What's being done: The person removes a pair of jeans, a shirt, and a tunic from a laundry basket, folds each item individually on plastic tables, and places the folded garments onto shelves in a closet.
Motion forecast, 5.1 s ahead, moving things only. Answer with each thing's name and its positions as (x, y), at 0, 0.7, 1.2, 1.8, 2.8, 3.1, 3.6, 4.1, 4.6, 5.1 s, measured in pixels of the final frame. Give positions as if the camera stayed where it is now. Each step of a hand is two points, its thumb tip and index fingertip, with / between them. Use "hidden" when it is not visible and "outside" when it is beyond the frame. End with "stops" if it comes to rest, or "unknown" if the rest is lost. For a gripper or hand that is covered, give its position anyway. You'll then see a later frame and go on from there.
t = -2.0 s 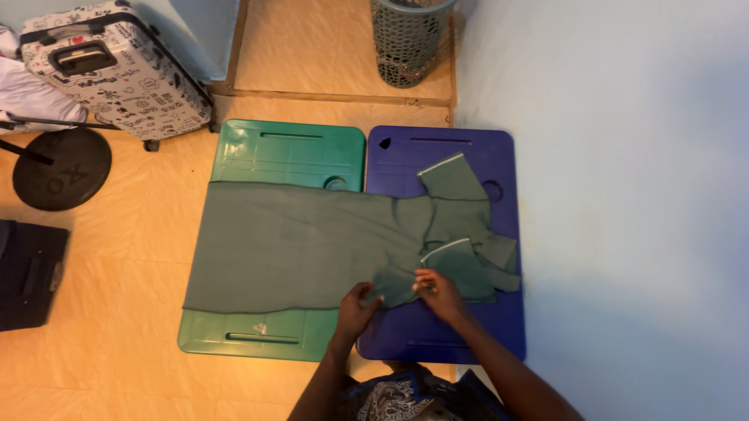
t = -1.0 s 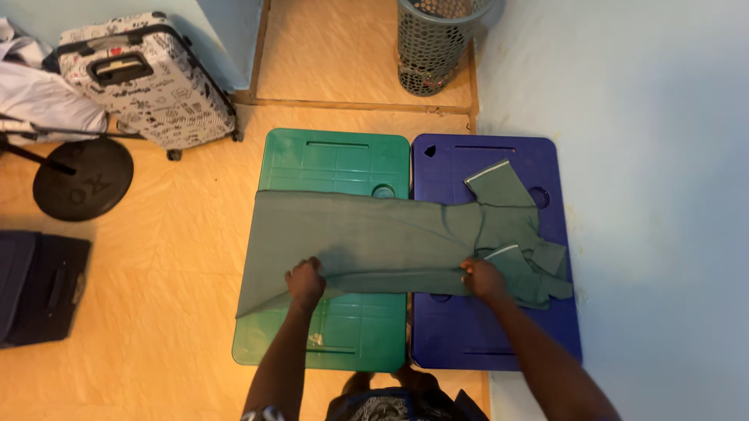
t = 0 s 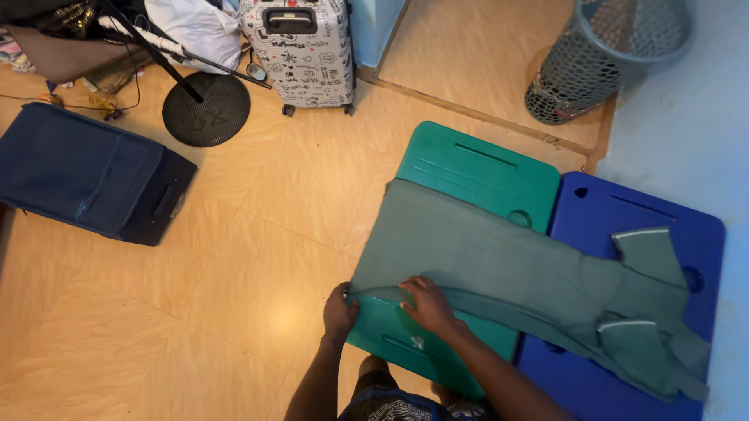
green short-sleeved tunic: (503, 269) (475, 254) (493, 266) (606, 208) stops
left hand: (354, 300)/(346, 284) (340, 274)/(341, 265) (337, 263)/(329, 249) (345, 367)/(339, 347) (227, 230)/(260, 240) (230, 173)/(277, 188) (340, 38)/(376, 59) outside/(477, 32) (510, 4)/(519, 41) (640, 90)/(626, 129)
right hand: (403, 306)/(401, 286) (395, 266)/(396, 266) (417, 268)/(420, 262) outside (300, 261)/(301, 254) (335, 203)/(330, 199) (426, 92)/(414, 85) (522, 83)/(504, 77) (554, 84)/(541, 77) (624, 203)/(619, 195)

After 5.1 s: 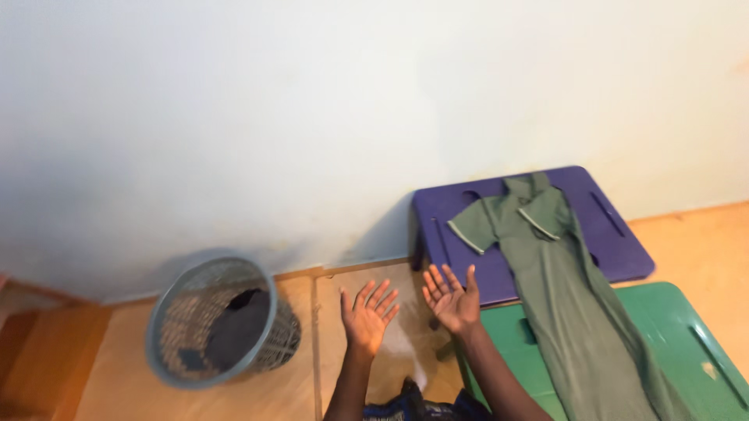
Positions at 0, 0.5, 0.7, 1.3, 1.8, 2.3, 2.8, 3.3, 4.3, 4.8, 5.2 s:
green short-sleeved tunic: (573, 310) (573, 310) (573, 310) (602, 225) (589, 214) (574, 268) (595, 275) (589, 274) (583, 277) stops
left hand: (341, 290)/(372, 282) (435, 225)/(439, 237) (451, 231)/(440, 233) (474, 217)/(469, 224) (515, 197)/(512, 207) (496, 301)/(503, 294) (517, 312)/(522, 313) (550, 299)/(556, 293) (508, 380)/(508, 380) outside outside
right hand: (472, 266)/(443, 265) (513, 277)/(501, 278) (504, 277)/(497, 279) (504, 241)/(495, 244) (537, 223)/(533, 231) (514, 353)/(535, 358) (537, 367)/(547, 370) (600, 386)/(597, 384) outside outside outside

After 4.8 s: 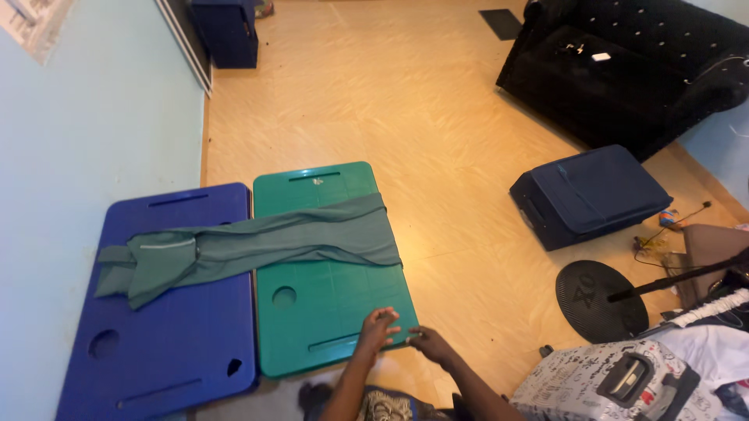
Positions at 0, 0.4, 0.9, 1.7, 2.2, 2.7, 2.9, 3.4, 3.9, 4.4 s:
green short-sleeved tunic: (263, 243) (263, 243) (276, 252) (307, 243) (302, 246) (303, 250) (286, 262) (286, 262) (284, 258) (339, 243)
left hand: (391, 311)/(389, 308) (404, 291)/(399, 289) (392, 300)/(394, 279) (397, 249)/(395, 249) (429, 239)/(421, 247) (437, 226)/(436, 230) (434, 233)/(431, 240) (403, 261)/(392, 280) (414, 257)/(409, 262) (443, 242)/(439, 243)
right hand: (403, 338)/(405, 329) (422, 313)/(424, 302) (414, 284)/(408, 265) (411, 241)/(410, 245) (405, 234)/(404, 244) (413, 222)/(408, 226) (409, 209)/(405, 210) (388, 230)/(375, 228) (404, 241)/(396, 244) (430, 218)/(434, 227)

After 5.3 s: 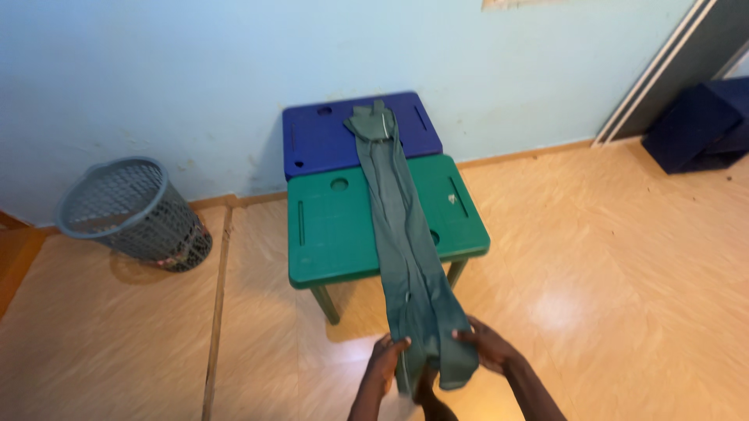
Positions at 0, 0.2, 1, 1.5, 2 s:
green short-sleeved tunic: (404, 234) (402, 245) (391, 192) (390, 186) (393, 186)
left hand: (406, 341)/(409, 338) (398, 352)/(404, 345) (373, 207)/(376, 216) (399, 279)/(386, 254) (400, 278)/(394, 259)
right hand: (455, 332)/(451, 316) (448, 345)/(452, 329) (432, 196)/(424, 207) (425, 270)/(419, 240) (434, 274)/(424, 247)

